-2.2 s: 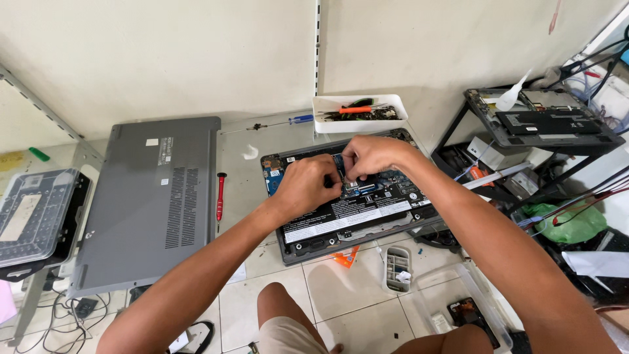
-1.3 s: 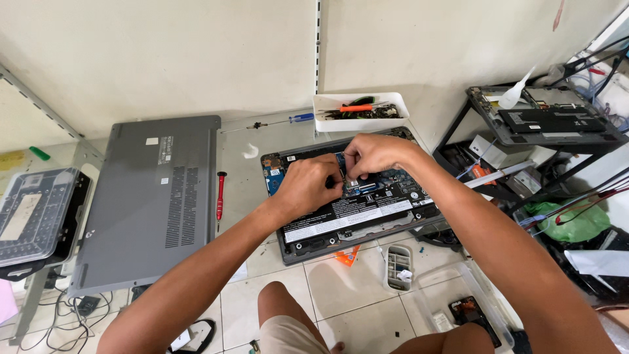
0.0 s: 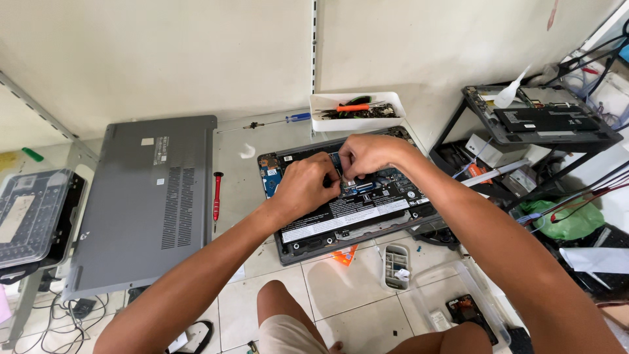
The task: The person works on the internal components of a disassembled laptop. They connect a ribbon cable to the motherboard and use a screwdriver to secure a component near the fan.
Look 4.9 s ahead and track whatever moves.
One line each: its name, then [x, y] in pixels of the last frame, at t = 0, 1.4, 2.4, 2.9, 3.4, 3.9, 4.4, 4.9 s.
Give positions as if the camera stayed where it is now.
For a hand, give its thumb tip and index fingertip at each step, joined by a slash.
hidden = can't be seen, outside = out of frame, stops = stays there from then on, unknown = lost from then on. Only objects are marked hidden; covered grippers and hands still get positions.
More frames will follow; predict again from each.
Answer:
left hand: [337, 183]/[333, 181] [332, 186]/[337, 187] [318, 199]/[320, 190] [314, 197]/[318, 192] [316, 199]/[317, 194] [316, 196]/[321, 191] [325, 196]/[327, 188] [326, 198]/[326, 193]
right hand: [347, 181]/[349, 178] [365, 175]/[350, 174] [357, 185]/[348, 189] [355, 189]/[349, 192] [350, 189]/[347, 190] [350, 184]/[336, 186] [354, 181]/[339, 185] [358, 185]/[343, 187]

